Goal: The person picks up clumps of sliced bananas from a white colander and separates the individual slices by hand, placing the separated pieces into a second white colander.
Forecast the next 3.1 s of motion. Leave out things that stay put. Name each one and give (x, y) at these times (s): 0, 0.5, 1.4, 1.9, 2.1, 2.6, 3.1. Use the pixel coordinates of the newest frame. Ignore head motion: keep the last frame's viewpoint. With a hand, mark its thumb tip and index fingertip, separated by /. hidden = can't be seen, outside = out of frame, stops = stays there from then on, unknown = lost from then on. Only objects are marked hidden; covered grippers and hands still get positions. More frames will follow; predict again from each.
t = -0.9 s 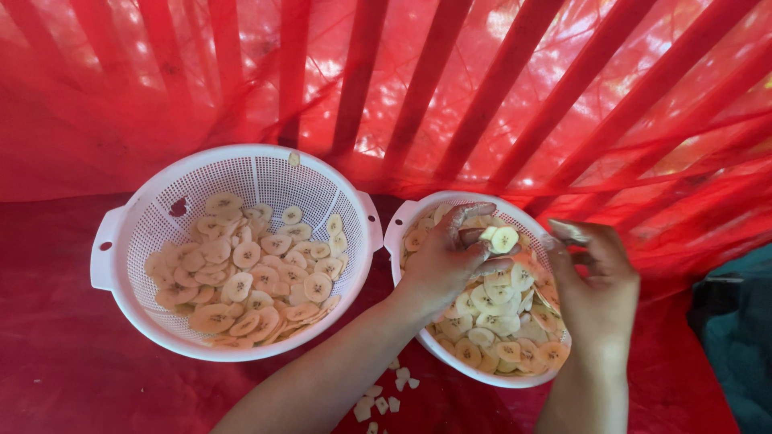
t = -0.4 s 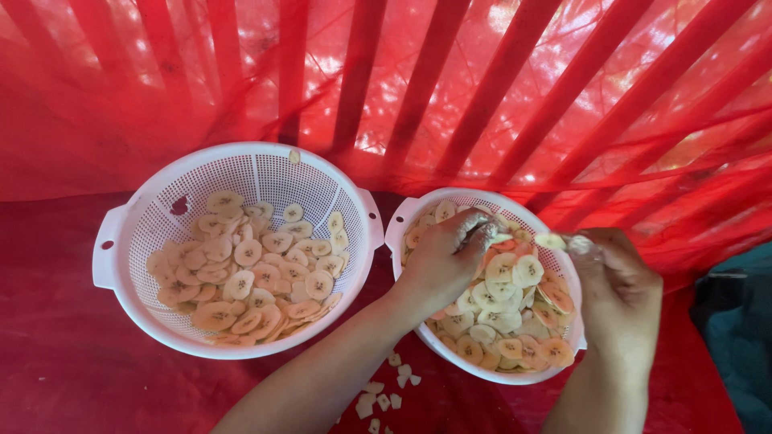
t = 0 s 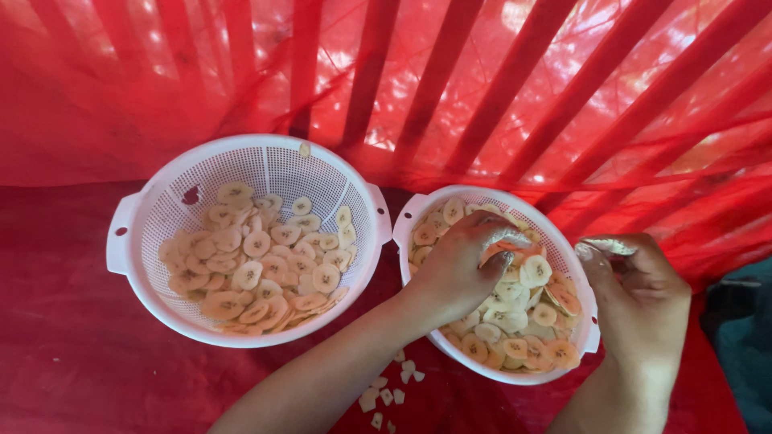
pale banana slice: (507, 251) (512, 265) (512, 265) (512, 265) (512, 265) hidden hidden
clump of banana slices: hidden hidden hidden (322, 247) (320, 224) (375, 207) (534, 263)
left hand: (504, 260)/(518, 233) (351, 181)/(350, 184) (314, 254)/(319, 229) (311, 266)/(331, 234) (315, 247)/(324, 221) (378, 218)/(387, 186) (537, 271)/(535, 238)
right hand: (585, 252)/(594, 237) (596, 245)/(602, 237) (591, 251)/(596, 236) (584, 251)/(586, 234) (587, 251)/(591, 234) (532, 257)/(530, 236) (577, 252)/(580, 238)

